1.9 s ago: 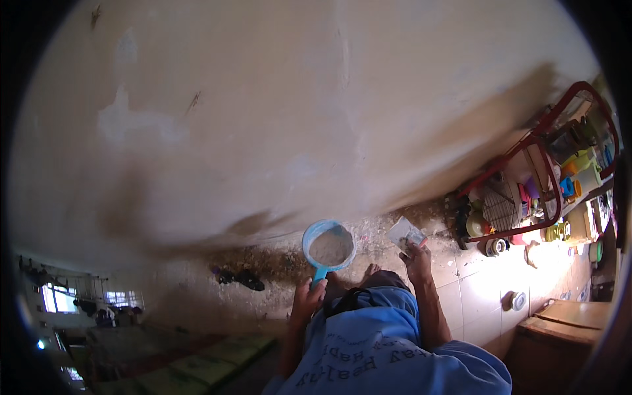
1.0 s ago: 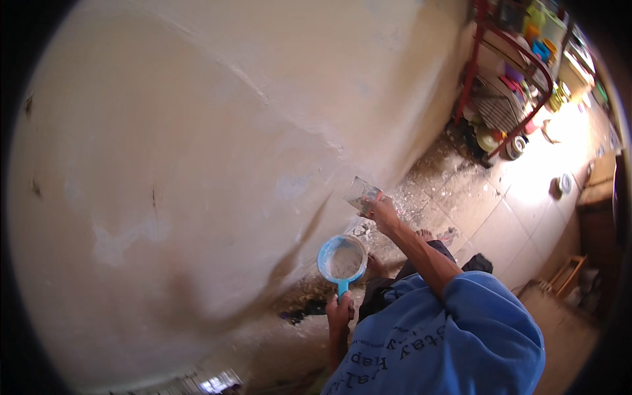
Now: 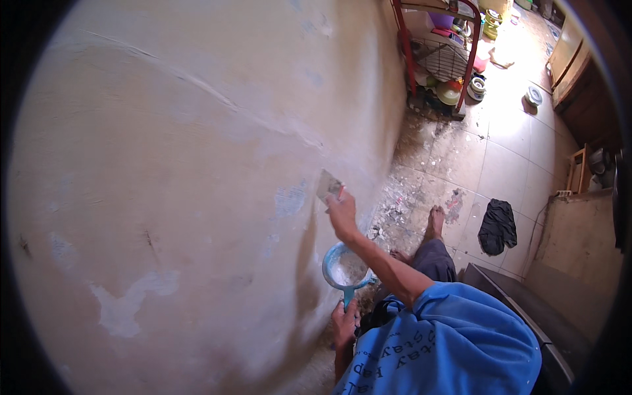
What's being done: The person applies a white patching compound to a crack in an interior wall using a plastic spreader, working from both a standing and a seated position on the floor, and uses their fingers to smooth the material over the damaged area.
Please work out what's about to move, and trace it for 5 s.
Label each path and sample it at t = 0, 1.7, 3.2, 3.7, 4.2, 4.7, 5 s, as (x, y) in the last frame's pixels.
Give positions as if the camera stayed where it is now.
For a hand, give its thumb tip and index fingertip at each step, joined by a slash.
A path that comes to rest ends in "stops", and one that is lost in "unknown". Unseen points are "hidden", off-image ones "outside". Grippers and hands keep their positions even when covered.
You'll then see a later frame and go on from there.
flat putty spreader with orange edge: (330, 187) (292, 157) (332, 190) (344, 164) (337, 156) (332, 149) (346, 153)
right hand: (327, 197)/(326, 190) (295, 175)/(292, 158) (331, 203)/(333, 189) (345, 164)/(342, 167) (337, 156)/(334, 159) (332, 153)/(328, 155) (348, 153)/(344, 155)

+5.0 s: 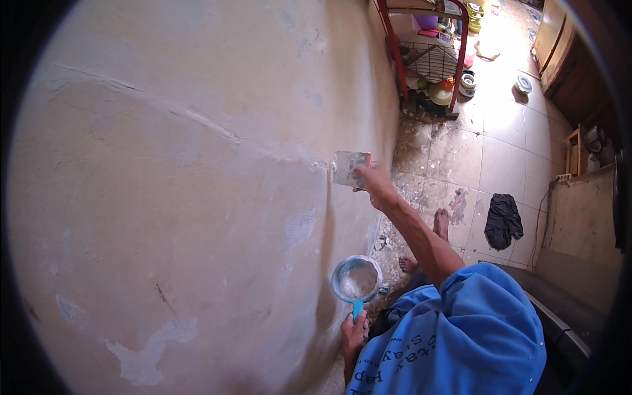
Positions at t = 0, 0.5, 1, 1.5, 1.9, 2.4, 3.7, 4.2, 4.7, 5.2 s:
blue plastic scoop of patching compound: (357, 279) (355, 279) (357, 279) (357, 277) (356, 275) (357, 275) (377, 258) (416, 237) (425, 215) hidden
flat putty spreader with orange edge: (351, 169) (327, 167) (329, 198) (339, 169) (336, 163) (332, 168) (406, 178) (434, 164) (414, 187) (388, 189)
left hand: (364, 312)/(364, 320) (363, 310)/(363, 319) (363, 309)/(363, 318) (362, 309)/(363, 317) (363, 307)/(363, 315) (364, 306)/(363, 314) (391, 285)/(393, 293) (430, 253)/(433, 261) (431, 231)/(429, 234) (407, 227)/(405, 227)
right hand: (352, 169)/(349, 171) (324, 179)/(325, 176) (326, 213)/(331, 198) (336, 165)/(334, 170) (337, 164)/(331, 169) (332, 167)/(327, 171) (418, 178)/(412, 174) (441, 162)/(436, 162) (418, 185)/(415, 187) (396, 188)/(387, 187)

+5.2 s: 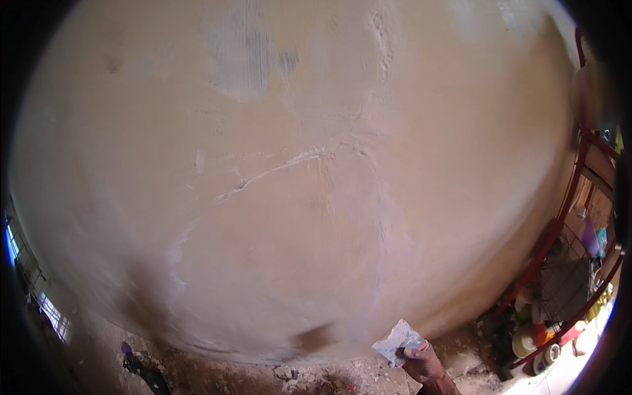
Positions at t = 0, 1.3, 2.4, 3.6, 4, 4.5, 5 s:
flat putty spreader with orange edge: (397, 342) (430, 106) (492, 112) (482, 73) (475, 75) (400, 70) (434, 85)
left hand: outside (188, 163)/(169, 139) (176, 162)/(163, 136) (184, 160)/(171, 133) stops
right hand: (406, 351)/(399, 338) (454, 136)/(428, 101) (497, 134)/(482, 90) (488, 91)/(491, 79) (472, 92)/(476, 69) (402, 99)/(415, 56) (434, 110)/(444, 71)

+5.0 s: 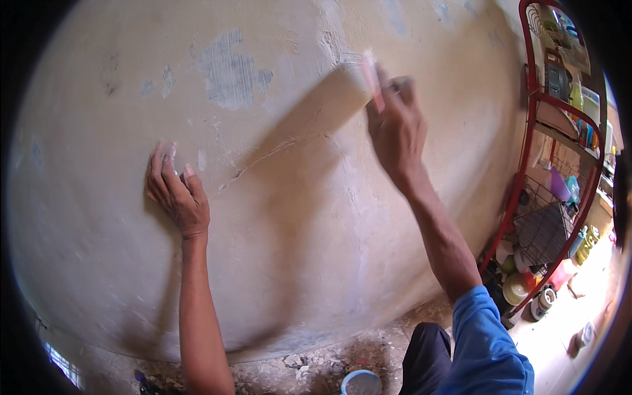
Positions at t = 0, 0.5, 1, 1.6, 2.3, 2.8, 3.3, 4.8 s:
flat putty spreader with orange edge: (373, 80) (275, 137) (281, 116) (292, 138) (260, 10) (303, 56) (345, 111) (366, 160)
right hand: (376, 98)/(379, 68) (297, 141)/(289, 108) (297, 138)/(295, 102) (323, 142)/(301, 114) outside/(275, 1) outside (354, 100)/(345, 97) (391, 165)/(364, 148)

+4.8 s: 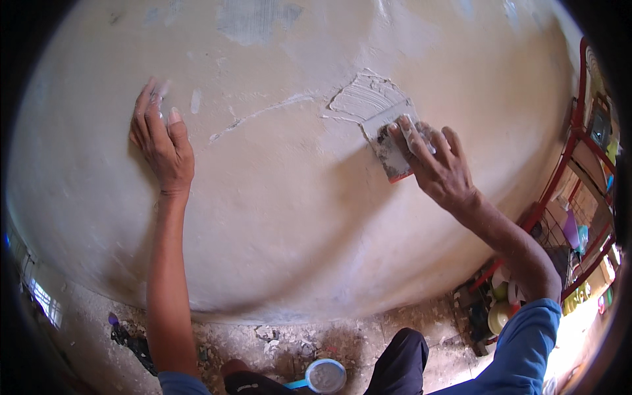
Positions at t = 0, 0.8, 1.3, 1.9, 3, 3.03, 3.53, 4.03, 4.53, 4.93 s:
flat putty spreader with orange edge: (394, 141) (399, 128) (380, 236) (419, 84) (410, 160) (419, 144) (326, 145) (387, 123) (394, 79) (364, 166)
right hand: (420, 154)/(395, 126) (423, 142)/(398, 107) (397, 252)/(383, 230) (428, 113)/(425, 79) (423, 172)/(404, 140) (428, 158)/(414, 122) (346, 166)/(324, 126) (407, 143)/(384, 115) (409, 113)/(402, 70) (380, 171)/(364, 141)

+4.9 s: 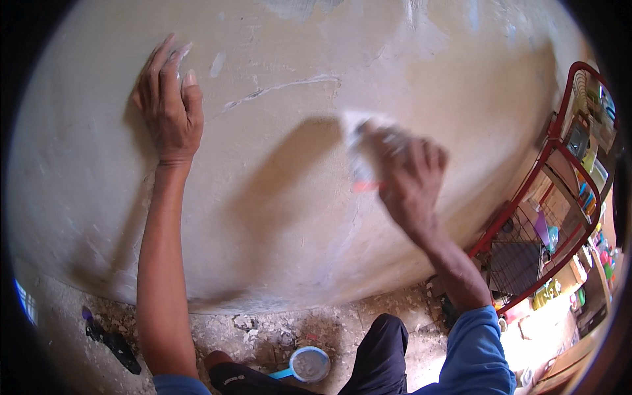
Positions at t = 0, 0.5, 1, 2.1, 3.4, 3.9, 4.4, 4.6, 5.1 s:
flat putty spreader with orange edge: (366, 149) (357, 195) (364, 204) (392, 203) (354, 236) (402, 162) (342, 248) (353, 272) (298, 254)
left hand: (186, 73)/(184, 47) (185, 75)/(184, 50) (183, 75)/(184, 50) (176, 73)/(175, 47) (180, 74)/(181, 47) (176, 72)/(178, 45) (162, 65)/(165, 41) (179, 72)/(181, 46) (177, 71)/(176, 45)
right hand: (378, 155)/(371, 125) (379, 198)/(364, 171) (377, 209)/(369, 184) (405, 217)/(393, 197) (361, 246)/(354, 221) (408, 177)/(398, 150) (351, 259)/(344, 242) (358, 277)/(356, 258) (304, 264)/(318, 241)

